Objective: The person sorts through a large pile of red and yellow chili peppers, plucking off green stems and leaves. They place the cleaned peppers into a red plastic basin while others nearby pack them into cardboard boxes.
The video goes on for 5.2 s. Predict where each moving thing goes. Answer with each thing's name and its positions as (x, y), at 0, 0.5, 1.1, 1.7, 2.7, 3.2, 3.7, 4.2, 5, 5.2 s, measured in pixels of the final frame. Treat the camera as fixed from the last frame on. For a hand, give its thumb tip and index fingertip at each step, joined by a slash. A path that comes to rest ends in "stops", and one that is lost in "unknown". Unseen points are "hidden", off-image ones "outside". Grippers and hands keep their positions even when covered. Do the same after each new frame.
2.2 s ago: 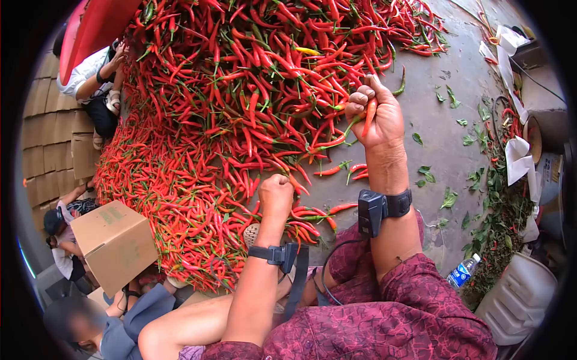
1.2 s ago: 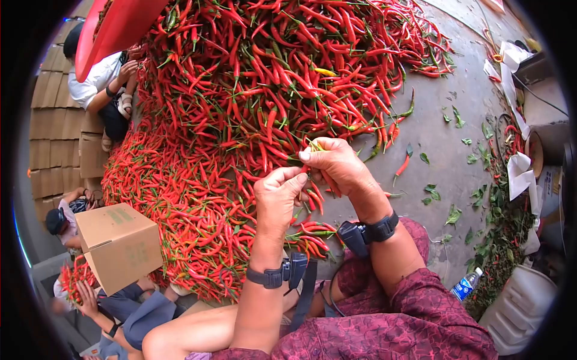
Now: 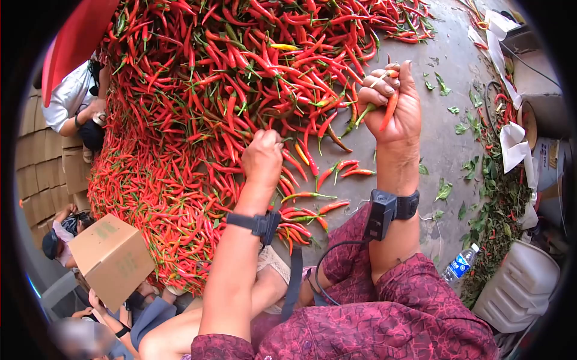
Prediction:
bunch of red and orange chili peppers: (388, 103) (387, 106) (349, 111) (352, 108) (370, 103) (293, 152) (370, 107) (310, 138) (412, 109) (415, 111)
bright yellow chili pepper: (284, 47) (284, 47) (284, 47) (284, 47) (284, 47) (284, 47) (285, 46) (277, 105) (422, 80) (428, 80)
short orange-yellow chili pepper: (301, 153) (301, 153) (301, 153) (301, 153) (298, 149) (239, 142) (376, 85) hidden hidden hidden
left hand: (278, 145)/(276, 145) (276, 171)/(277, 172) (228, 155)/(234, 158) (191, 153)/(192, 151) (296, 156)/(293, 160) (241, 155)/(237, 151) (282, 51)/(276, 39) (265, 112)/(267, 114) (310, 106)/(309, 62) (305, 117)/(305, 79)
right hand: (412, 63)/(401, 72) (412, 65)/(401, 74) (357, 65)/(344, 82) (365, 63)/(356, 79) (386, 63)/(374, 77) (264, 126)/(270, 129) (381, 71)/(374, 75) (299, 96)/(295, 101) (449, 78)/(434, 78) (454, 79)/(440, 80)

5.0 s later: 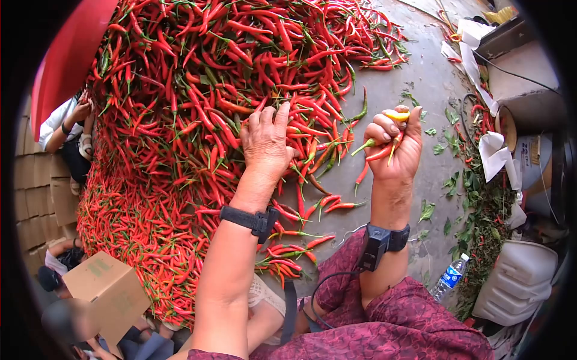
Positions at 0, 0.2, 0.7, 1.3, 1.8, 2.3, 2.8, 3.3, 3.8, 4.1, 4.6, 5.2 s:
bunch of red and orange chili peppers: (388, 146) (390, 148) (388, 149) (383, 148) (376, 149) (365, 151) (304, 173) (271, 197) (243, 187) (241, 192) (104, 218) hidden
bright yellow chili pepper: (397, 116) (403, 116) (398, 116) (391, 115) (380, 116) (364, 129) (302, 172) (272, 200) hidden hidden hidden hidden
yellow chili pepper with green stem: hidden hidden hidden hidden hidden hidden (238, 180) (262, 200) (240, 191) (240, 194) (102, 218) hidden
left hand: (291, 148)/(287, 105) (286, 159)/(284, 123) (271, 218)/(280, 202) (300, 167)/(307, 163) (307, 178)/(308, 177) (300, 181)/(302, 180) (234, 193)/(237, 194) (221, 179)/(237, 163) (243, 186)/(250, 161) (256, 189)/(252, 173) (109, 206)/(111, 198) (230, 151)/(214, 130)
right hand: (424, 110)/(409, 114) (428, 111)/(414, 115) (423, 111)/(410, 114) (417, 107)/(403, 113) (407, 106)/(393, 115) (376, 102)/(365, 110) (288, 144)/(287, 141) (258, 170)/(258, 175) (252, 165)/(239, 169) (254, 166)/(229, 171) (276, 146)/(256, 140) (355, 114)/(341, 109)

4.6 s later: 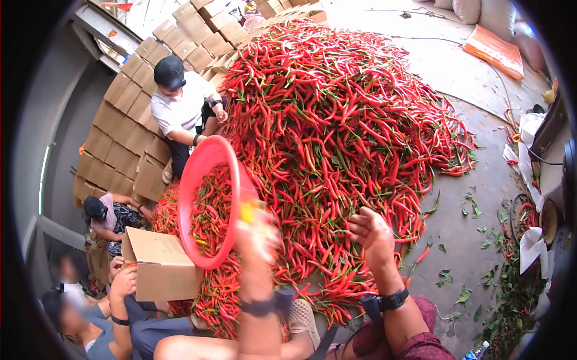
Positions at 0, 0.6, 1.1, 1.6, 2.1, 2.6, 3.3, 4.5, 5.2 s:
small yellow chili pepper: hidden hidden hidden hidden (374, 220) (385, 215) (207, 213) hidden hidden
pale orange chili pepper: hidden hidden hidden hidden hidden hidden hidden (361, 248) (326, 222)
left hand: (258, 208)/(260, 204) (341, 212)/(334, 195) (330, 250)/(329, 237) (374, 184)/(373, 184) (366, 225)/(364, 220) (379, 214)/(384, 209) (206, 214)/(204, 210) (329, 254)/(325, 246) (332, 227)/(330, 223)
right hand: (376, 216)/(363, 210) (426, 207)/(418, 203) (429, 207)/(422, 203) (427, 207)/(421, 203) (423, 209)/(415, 204) (416, 206)/(408, 204) (416, 205)/(409, 202) (417, 205)/(412, 201) (414, 205)/(407, 200)

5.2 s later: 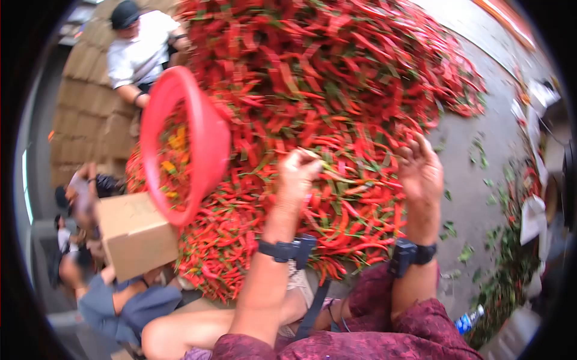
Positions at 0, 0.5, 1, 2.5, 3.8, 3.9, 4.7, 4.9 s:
pale orange chili pepper: (313, 156) (138, 166) hidden hidden hidden hidden hidden hidden
left hand: (320, 162)/(318, 158) (148, 164)/(138, 163) (342, 191)/(323, 158) (278, 233)/(277, 228) (324, 222)/(320, 218) (321, 190)/(319, 185) (348, 182)/(348, 179) (329, 182)/(330, 181)
right hand: (426, 141)/(417, 133) (419, 141)/(411, 134) (420, 139)/(412, 135) (424, 140)/(418, 135) (449, 145)/(441, 138) (451, 145)/(443, 138) (448, 145)/(440, 138) (455, 146)/(448, 140)

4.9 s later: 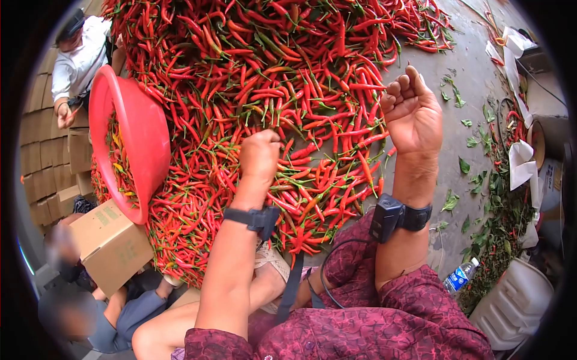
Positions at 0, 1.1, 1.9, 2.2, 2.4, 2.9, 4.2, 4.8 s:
left hand: (276, 141)/(278, 140) (278, 145)/(275, 138) (338, 154)/(321, 112) (265, 193)/(258, 180) (250, 225)/(242, 204) (233, 182)/(226, 180) (226, 191)/(233, 183) (104, 196)/(115, 198)
right hand: (420, 77)/(410, 71) (424, 80)/(417, 72) (484, 103)/(474, 88) (399, 72)/(388, 66) (375, 75)/(366, 71) (372, 76)/(361, 72) stops

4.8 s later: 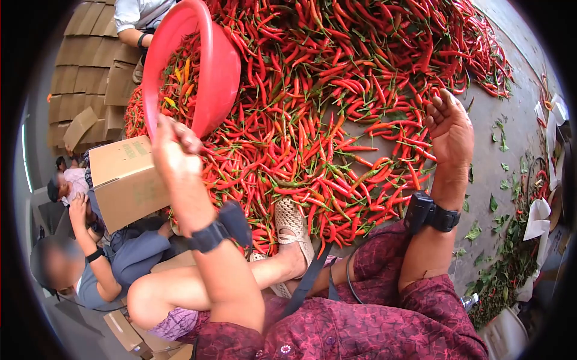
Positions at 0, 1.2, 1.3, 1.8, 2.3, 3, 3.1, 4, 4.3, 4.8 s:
green chili pepper: hidden hidden hidden (349, 141) (283, 212) hidden hidden hidden hidden hidden
handful of red chili peppers: hidden hidden hidden hidden hidden hidden hidden (339, 174) (280, 181) (256, 205)
left hand: (158, 117)/(170, 123) (292, 114)/(266, 91) (303, 119)/(274, 87) (320, 156)/(342, 132) (265, 217)/(282, 196) (200, 201)/(210, 187) (215, 225)/(223, 211) (230, 236)/(235, 223) (233, 242)/(237, 229) (234, 263)/(243, 250)
right hand: (452, 98)/(443, 91) (458, 101)/(449, 92) (458, 100)/(450, 92) (445, 96)/(437, 90) (403, 128)/(396, 128) (403, 176)/(421, 177) (406, 172)/(423, 176) (334, 172)/(345, 158) (256, 173)/(271, 150) (330, 237)/(337, 229)

